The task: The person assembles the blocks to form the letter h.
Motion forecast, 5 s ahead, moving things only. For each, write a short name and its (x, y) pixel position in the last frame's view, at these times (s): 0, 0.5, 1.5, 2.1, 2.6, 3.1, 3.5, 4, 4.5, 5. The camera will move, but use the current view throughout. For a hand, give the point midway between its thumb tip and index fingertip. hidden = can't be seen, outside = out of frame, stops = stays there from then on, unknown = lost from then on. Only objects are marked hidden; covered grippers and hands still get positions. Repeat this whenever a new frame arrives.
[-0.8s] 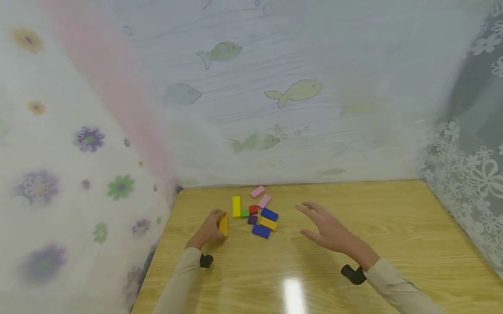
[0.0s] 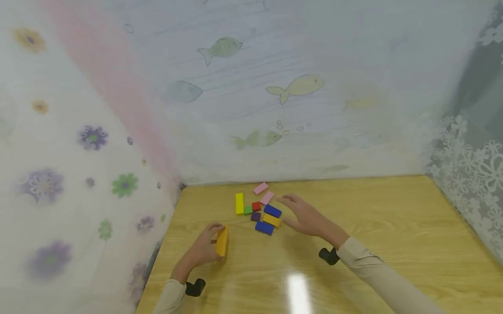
long orange block: (222, 242) (218, 258) (215, 269) stops
long yellow block: (240, 204) (240, 204) (240, 204) (240, 204) (238, 204) (238, 205) (238, 207) (237, 208) (231, 217) (224, 229)
left hand: (222, 241) (219, 256) (215, 268) stops
right hand: (277, 209) (264, 208) (243, 206) (234, 202) (238, 205) (237, 207) (235, 207) (233, 210) (227, 219) (220, 230)

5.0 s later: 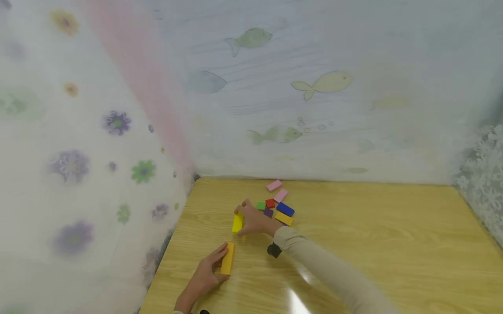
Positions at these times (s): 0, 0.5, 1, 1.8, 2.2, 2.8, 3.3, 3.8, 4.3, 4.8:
long yellow block: (237, 223) (236, 228) stops
left hand: (227, 262) (227, 262) (227, 262) (227, 262) (227, 262) (227, 254) (231, 248) stops
right hand: (233, 224) (231, 228) (228, 234) (228, 233) (229, 233) (232, 231) (241, 220) (256, 214) (269, 217) (277, 221)

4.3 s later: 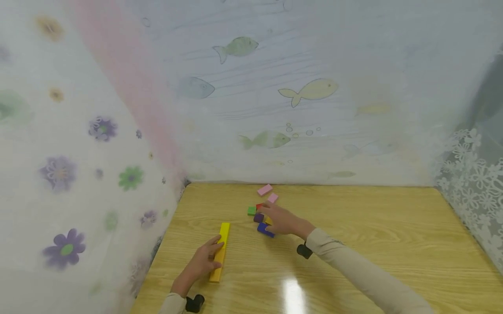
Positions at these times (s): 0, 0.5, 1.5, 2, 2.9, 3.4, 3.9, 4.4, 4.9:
blue rectangular block: (265, 230) (265, 230) (265, 233) (265, 234) (261, 229) (252, 221) (245, 214) (238, 209) (234, 213)
right hand: (260, 220) (267, 224) (261, 232) (263, 232) (255, 229) (246, 221) (240, 213) (233, 208) (229, 213)

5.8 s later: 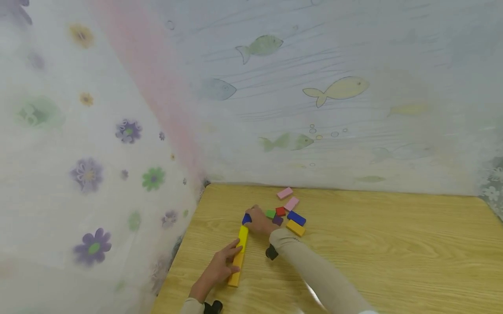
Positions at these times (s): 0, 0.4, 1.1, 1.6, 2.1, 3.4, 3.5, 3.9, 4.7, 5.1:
right hand: (243, 217) (242, 217) (243, 221) (253, 214) (268, 212) (294, 222) (295, 221) (301, 224) (297, 216) (288, 211)

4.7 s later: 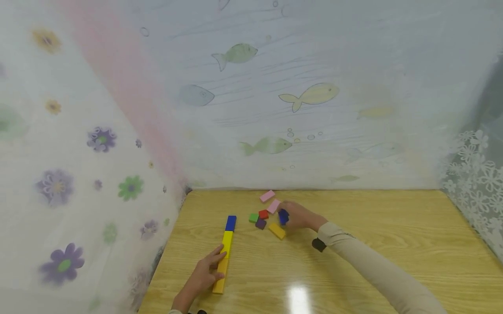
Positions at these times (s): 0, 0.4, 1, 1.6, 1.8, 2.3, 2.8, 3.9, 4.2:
blue rectangular block: (283, 217) (273, 211) (257, 208) (247, 205) (245, 206) (237, 207) (234, 208) stops
right hand: (279, 218) (270, 212) (254, 208) (244, 206) (241, 205) (233, 207) (231, 207) (230, 211) (232, 214)

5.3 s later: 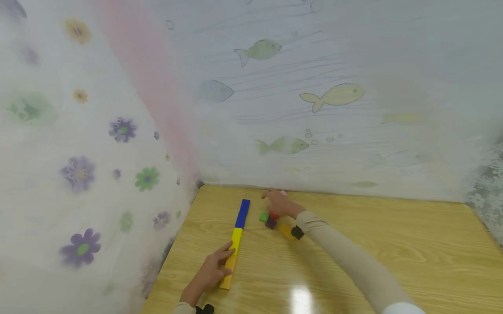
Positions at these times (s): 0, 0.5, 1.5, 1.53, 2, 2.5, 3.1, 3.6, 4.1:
pink rectangular block: hidden hidden (284, 209) (284, 209) (284, 209) (289, 211) (289, 218) (285, 238) (275, 257)
right hand: (263, 202) (273, 204) (278, 213) (278, 213) (281, 211) (285, 211) (286, 219) (281, 239) (271, 258)

